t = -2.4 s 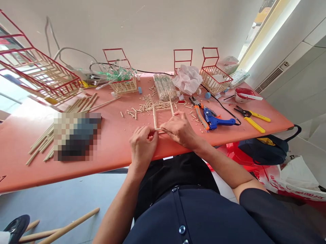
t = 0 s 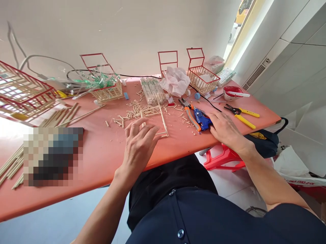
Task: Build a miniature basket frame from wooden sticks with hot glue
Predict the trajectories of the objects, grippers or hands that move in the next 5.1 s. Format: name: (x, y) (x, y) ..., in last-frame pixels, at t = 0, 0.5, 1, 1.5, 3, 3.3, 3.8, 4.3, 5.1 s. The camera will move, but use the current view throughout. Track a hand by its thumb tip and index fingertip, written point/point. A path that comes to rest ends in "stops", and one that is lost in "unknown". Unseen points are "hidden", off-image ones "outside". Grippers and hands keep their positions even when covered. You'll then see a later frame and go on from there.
blue hot glue gun: (203, 120) (206, 118) (202, 115) (197, 112) (191, 129) (190, 128) stops
left hand: (158, 135)/(161, 129) (147, 133)/(151, 130) (152, 134)/(155, 129) (136, 123)/(136, 132) (158, 131)/(161, 133) stops
right hand: (211, 124)/(203, 114) (217, 120)/(206, 111) unknown

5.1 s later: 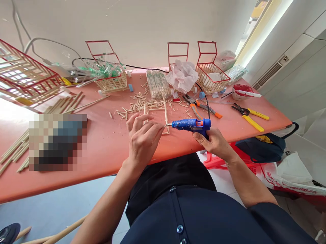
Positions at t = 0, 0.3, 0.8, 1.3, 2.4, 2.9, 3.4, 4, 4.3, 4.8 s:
right hand: (190, 133)/(201, 140) (191, 134)/(202, 140) (191, 134)/(202, 141) (192, 134)/(203, 141) (191, 134)/(199, 140) (189, 134)/(198, 139) (191, 134)/(200, 140) (190, 135)/(195, 138) (192, 134)/(195, 137) (195, 135)/(197, 133)

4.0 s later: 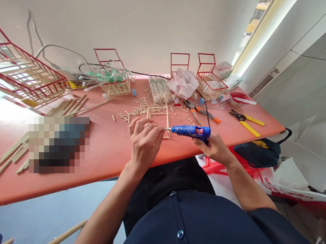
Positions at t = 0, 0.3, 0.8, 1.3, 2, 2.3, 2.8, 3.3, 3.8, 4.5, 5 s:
blue hot glue gun: (194, 131) (195, 131) (196, 134) (212, 119) (214, 121) stops
left hand: (163, 129)/(165, 132) (162, 129)/(164, 132) (161, 128)/(163, 131) (162, 129)/(163, 131) (162, 129)/(164, 131) (162, 130)/(164, 133) (162, 131)/(165, 135) (161, 131)/(165, 135) (155, 134)/(161, 126) (147, 137)/(145, 135) (149, 139)/(149, 138)
right hand: (191, 139)/(195, 142) (192, 138)/(195, 141) (196, 138)/(197, 137) (220, 124)/(216, 113) (162, 134)/(169, 135) (165, 131)/(169, 135) (166, 130)/(171, 135) (167, 130)/(170, 135) (170, 132)/(171, 135) (173, 132)/(173, 134) (175, 132)/(175, 134)

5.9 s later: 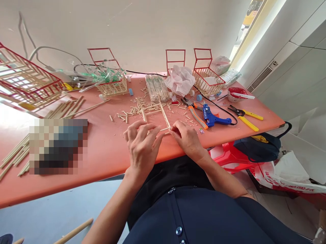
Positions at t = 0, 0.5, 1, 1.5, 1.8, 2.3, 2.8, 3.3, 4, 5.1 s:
left hand: (161, 132)/(161, 128) (166, 128)/(165, 133) (166, 127)/(165, 133) (167, 127)/(165, 133) (161, 128)/(162, 125) (146, 137)/(145, 137) (148, 138)/(150, 139) (139, 136)/(142, 138) (143, 126)/(143, 123) (140, 132)/(135, 133)
right hand: (170, 130)/(173, 133) (167, 127)/(170, 133) (167, 127)/(171, 133) (167, 127)/(171, 133) (169, 129)/(171, 133) (170, 132)/(172, 133) (172, 132)/(173, 133) (176, 124)/(175, 124) (172, 111)/(167, 110) (177, 123)/(174, 122)

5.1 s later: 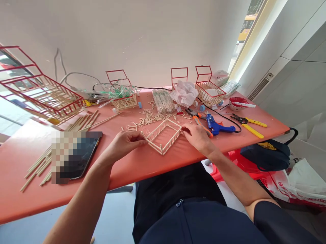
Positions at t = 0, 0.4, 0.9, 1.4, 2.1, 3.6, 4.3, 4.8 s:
wooden stick basket frame: (164, 136) (165, 137) (164, 138) (165, 137) (165, 140) (165, 141) (169, 139) (169, 139)
left hand: (149, 142)/(143, 143) (150, 140)/(149, 143) (160, 120)/(157, 119) (158, 125)/(154, 124) (158, 125)/(154, 125) (158, 126)/(154, 127) (158, 130)/(154, 126) (158, 130)/(155, 128)
right hand: (182, 132)/(179, 131) (179, 118)/(176, 121) (169, 122)/(168, 122) (165, 121)/(164, 123) stops

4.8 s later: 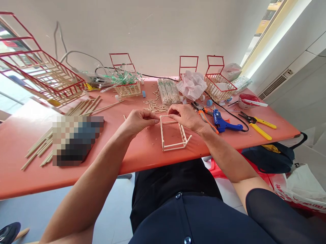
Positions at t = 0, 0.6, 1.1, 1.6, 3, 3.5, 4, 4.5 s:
wooden stick basket frame: (173, 133) (172, 132) (172, 132) (172, 132) (170, 131) (166, 119) (167, 118) (167, 116)
left hand: (162, 122)/(159, 120) (159, 119)/(156, 119) (156, 118)/(157, 117) (145, 111)/(148, 111) (160, 116)/(159, 113) (156, 107)/(152, 104) stops
right hand: (170, 116)/(168, 117) (174, 107)/(172, 111) (184, 116)/(175, 117) (178, 107)/(176, 112) (172, 111)/(171, 114) (171, 106)/(171, 110) stops

